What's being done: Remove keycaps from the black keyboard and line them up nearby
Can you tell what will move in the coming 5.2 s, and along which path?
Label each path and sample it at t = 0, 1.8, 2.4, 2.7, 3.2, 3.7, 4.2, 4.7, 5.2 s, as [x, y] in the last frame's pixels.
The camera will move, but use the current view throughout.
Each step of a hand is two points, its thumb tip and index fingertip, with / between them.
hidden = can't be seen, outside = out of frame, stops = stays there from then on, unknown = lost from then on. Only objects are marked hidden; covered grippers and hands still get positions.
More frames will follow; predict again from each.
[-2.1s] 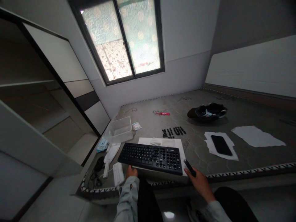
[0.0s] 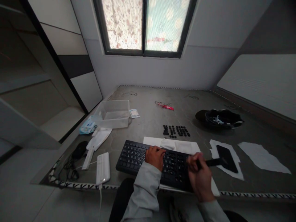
black pry tool: [210, 163] [176, 158] [170, 151] [166, 148] [168, 147] [167, 149] [172, 128] [162, 120] [161, 123]
left hand: [163, 154]/[166, 152] [163, 152]/[164, 152] [159, 148]/[162, 147] [156, 147]/[160, 147] [156, 147]/[159, 145] [155, 145]/[158, 146] [158, 148]/[161, 151] stops
right hand: [199, 154]/[195, 162] [169, 148]/[168, 158] [171, 150]/[164, 145] [166, 150]/[161, 146] [163, 149]/[162, 146] [168, 149]/[161, 146] [168, 129]/[168, 128] [162, 123]/[163, 122] [161, 126]/[162, 124]

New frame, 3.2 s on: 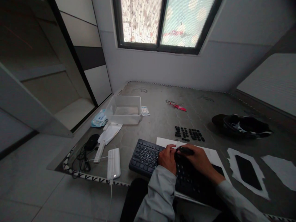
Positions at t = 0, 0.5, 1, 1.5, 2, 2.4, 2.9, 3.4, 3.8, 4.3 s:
black pry tool: [186, 151] [186, 153] [189, 130] [175, 120] [173, 123] [173, 123] [173, 123] [173, 123] [174, 123] [183, 119]
left hand: [173, 149]/[176, 148] [172, 148]/[175, 148] [175, 151]/[178, 154] stops
right hand: [181, 152]/[179, 149] [186, 153]/[179, 149] [185, 131]/[185, 130] [174, 124]/[175, 122] [173, 126]/[174, 125] [174, 126]/[174, 125] [173, 126]/[174, 124] [173, 126]/[173, 124] [176, 127]/[174, 123] [182, 123]/[181, 121]

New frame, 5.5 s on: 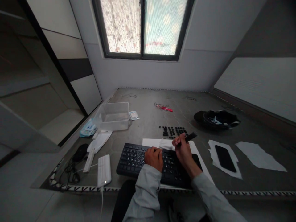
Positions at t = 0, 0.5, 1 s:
black pry tool: [189, 138] [180, 140] [175, 140]
right hand: [184, 134]/[180, 143] [176, 136]/[173, 145] [170, 136]/[170, 145]

